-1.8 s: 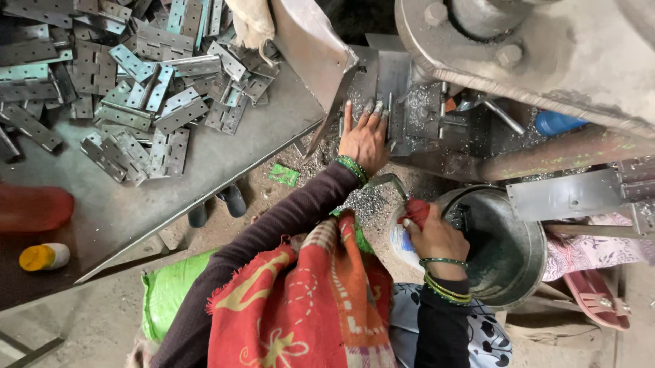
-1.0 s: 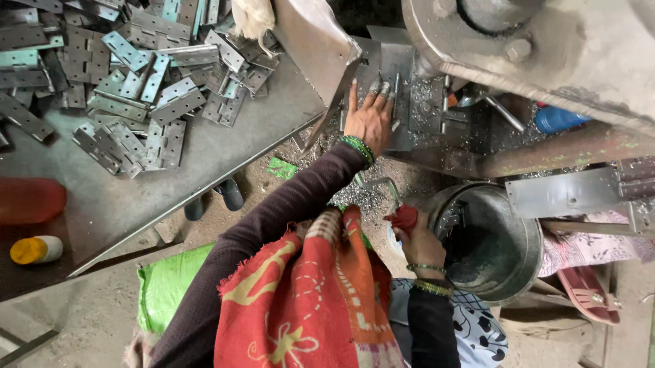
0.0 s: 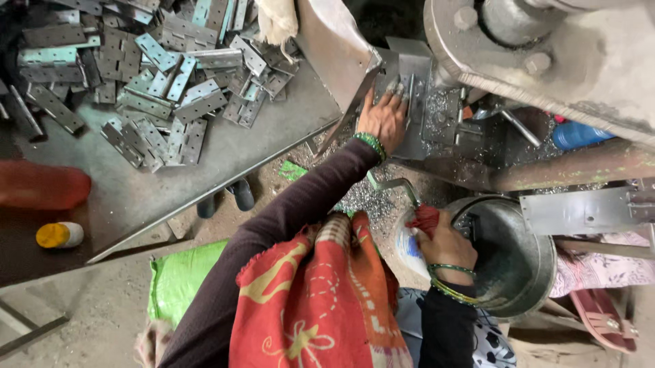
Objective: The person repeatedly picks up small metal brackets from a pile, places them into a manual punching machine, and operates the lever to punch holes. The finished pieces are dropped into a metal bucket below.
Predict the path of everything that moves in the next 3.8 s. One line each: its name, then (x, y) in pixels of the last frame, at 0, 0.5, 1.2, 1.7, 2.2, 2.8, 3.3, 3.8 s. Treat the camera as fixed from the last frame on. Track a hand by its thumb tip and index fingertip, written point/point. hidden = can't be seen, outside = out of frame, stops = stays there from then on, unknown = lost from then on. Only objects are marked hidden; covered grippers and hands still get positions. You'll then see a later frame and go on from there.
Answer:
bent lever with red cloth grip: (418, 204) (408, 207) (410, 199) (409, 196) (401, 202) (395, 201) (392, 202) (399, 200)
steel butt hinge: (410, 97) (400, 87) (402, 78) (398, 77) (395, 76) (390, 144) (389, 124) (388, 109)
left hand: (397, 118)/(402, 96) (393, 112)/(398, 85) (390, 101)/(396, 79) (387, 99)/(392, 79) (386, 99)/(395, 78) (385, 152)/(394, 142) (401, 156)/(391, 140) (383, 127)/(383, 97)
right hand: (418, 235)/(442, 220) (409, 240)/(435, 225) (409, 231)/(433, 211) (411, 228)/(432, 208) (398, 227)/(418, 206) (390, 226)/(416, 207) (386, 228)/(408, 213) (394, 225)/(418, 208)

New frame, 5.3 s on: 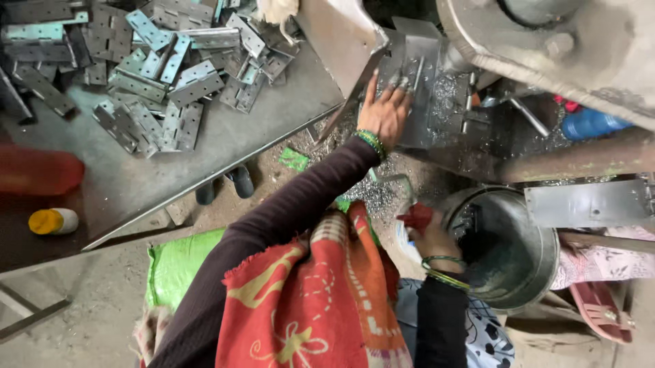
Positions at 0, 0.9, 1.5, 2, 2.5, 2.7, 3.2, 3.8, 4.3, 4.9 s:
steel butt hinge: (417, 80) (421, 12) hidden hidden hidden hidden hidden hidden hidden hidden
steel butt hinge: (243, 91) (243, 91) (243, 89) (245, 95) (263, 83) (273, 97) (268, 108) (288, 96) (275, 120) (355, 121)
left hand: (400, 114)/(410, 91) (410, 115)/(420, 73) (254, 88)/(242, 58) (241, 103)/(237, 94) (236, 97)/(242, 93) (259, 106)/(256, 86) (261, 113)/(261, 89) (286, 107)/(302, 94) (270, 129)/(274, 106) (336, 135)/(354, 117)
right hand: (407, 224)/(432, 208) (406, 227)/(432, 209) (398, 229)/(422, 211) (398, 231)/(423, 213) stops

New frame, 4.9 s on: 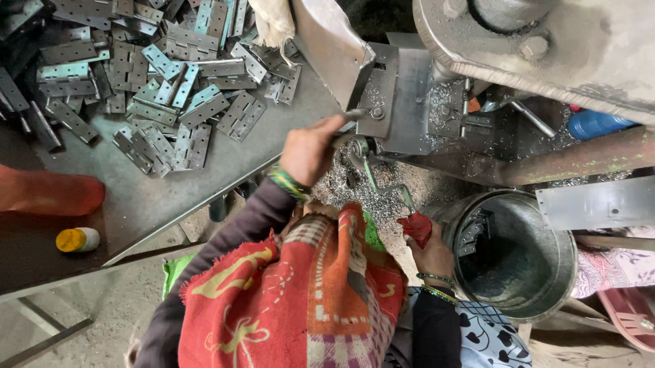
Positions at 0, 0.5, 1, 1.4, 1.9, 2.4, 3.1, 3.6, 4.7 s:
bent lever with red cloth grip: (412, 211) (417, 211) (418, 211) (432, 198) (432, 200) (424, 211) (427, 206) (418, 213) (432, 203)
steel butt hinge: (348, 123) (404, 135) (409, 113) (416, 108) (417, 105) (419, 103) (419, 102) (417, 100) (417, 91)
left hand: (333, 139)/(349, 120) (411, 162)/(396, 123) (414, 138)/(407, 96) (406, 136)/(409, 104) (409, 133)/(410, 103) (409, 135)/(411, 106) (411, 128)/(408, 104) (404, 128)/(406, 103) (406, 123)/(410, 100)
right hand: (406, 237)/(430, 220) (409, 236)/(435, 221) (410, 230)/(432, 214) (432, 225)/(457, 213) (430, 229)/(453, 217) (416, 232)/(441, 214) (428, 229)/(451, 217) (413, 235)/(435, 216) (434, 230)/(453, 216)

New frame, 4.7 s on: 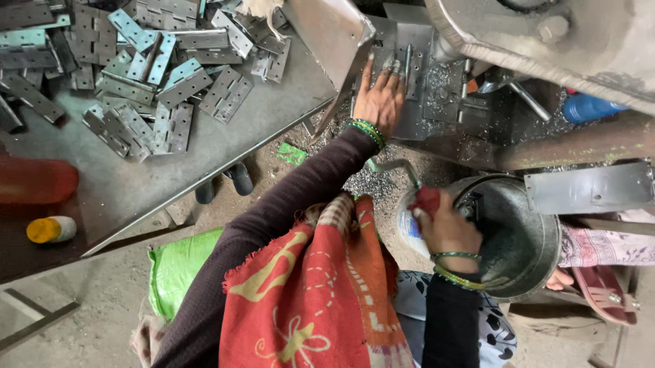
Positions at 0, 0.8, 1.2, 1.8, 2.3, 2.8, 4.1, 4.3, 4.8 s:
bent lever with red cloth grip: (419, 186) (409, 195) (424, 176) (423, 181) (417, 192) (419, 185) (413, 191) (412, 192) (407, 194)
steel butt hinge: (407, 70) (407, 63) (408, 69) (413, 60) (416, 54) (410, 132) (406, 93) stops
left hand: (395, 103)/(400, 78) (400, 96)/(406, 71) (396, 102)/(406, 73) (402, 91)/(406, 75) (405, 70)/(415, 43) (386, 141)/(397, 133) (410, 120)/(403, 80) (409, 118)/(404, 78) (399, 118)/(403, 90)
right hand: (420, 213)/(439, 199) (403, 218)/(424, 201) (426, 200)/(451, 185) (428, 209)/(449, 197) (416, 222)/(437, 201) (414, 213)/(441, 196) (409, 216)/(435, 203) (408, 214)/(432, 201) (401, 220)/(425, 206)

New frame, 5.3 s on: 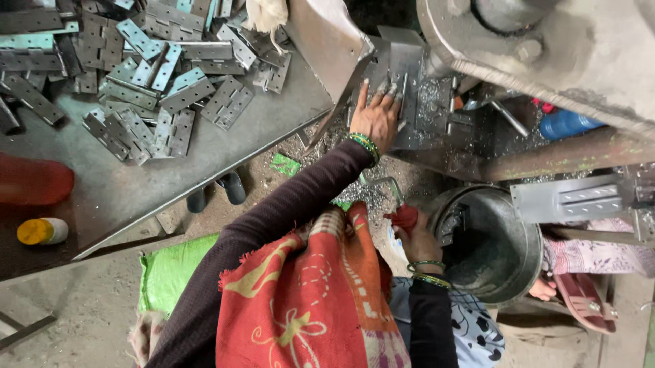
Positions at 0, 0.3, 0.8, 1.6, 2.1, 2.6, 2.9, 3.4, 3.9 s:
bent lever with red cloth grip: (400, 203) (409, 197) (400, 204) (413, 195) (406, 201) (394, 203) stops
steel butt hinge: (402, 97) (403, 98) (401, 97) (405, 75) (405, 70) hidden hidden hidden hidden
steel butt hinge: (272, 73) (272, 73) (272, 73) (272, 73) (272, 73) (272, 73) (272, 73) (268, 84) (258, 98)
left hand: (391, 119)/(399, 93) (389, 121)/(392, 104) (387, 120)/(394, 98) (393, 98)/(401, 80) (381, 123)/(393, 103) (357, 145)/(365, 126) (267, 89)/(245, 68) (273, 95)/(241, 77) (259, 107)/(237, 98)
right hand: (396, 225)/(420, 207) (411, 224)/(431, 212) (395, 232)/(416, 214) (416, 227)/(440, 214) (408, 234)/(428, 216) (391, 228)/(413, 213) stops

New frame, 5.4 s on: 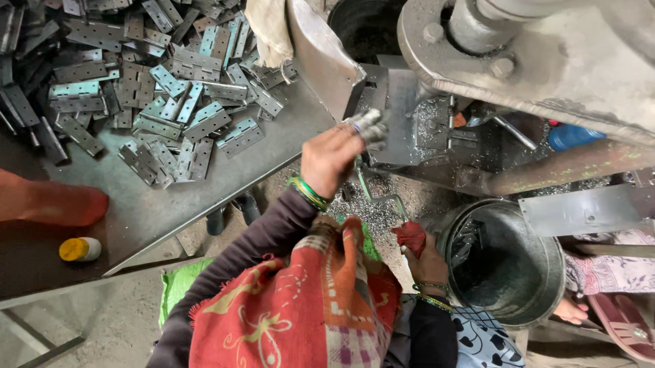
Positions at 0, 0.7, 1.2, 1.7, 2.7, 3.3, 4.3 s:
bent lever with red cloth grip: (406, 220) (410, 221) (412, 221) (407, 224) (418, 211) (419, 212) (416, 218)
steel butt hinge: (368, 131) (384, 142) (401, 136) (400, 132) (403, 124) (403, 122) (405, 108)
left hand: (350, 153)/(369, 137) (382, 170)/(378, 142) (391, 155)/(393, 132) (391, 151)/(392, 133) (391, 146)/(394, 129) (388, 143)/(391, 129) (391, 132)/(398, 114)
right hand: (404, 247)/(425, 230) (403, 247)/(431, 236) (406, 242)/(430, 223) (401, 246)/(426, 229) (419, 238)/(437, 221) (420, 239)/(439, 223) (416, 248)/(439, 231)

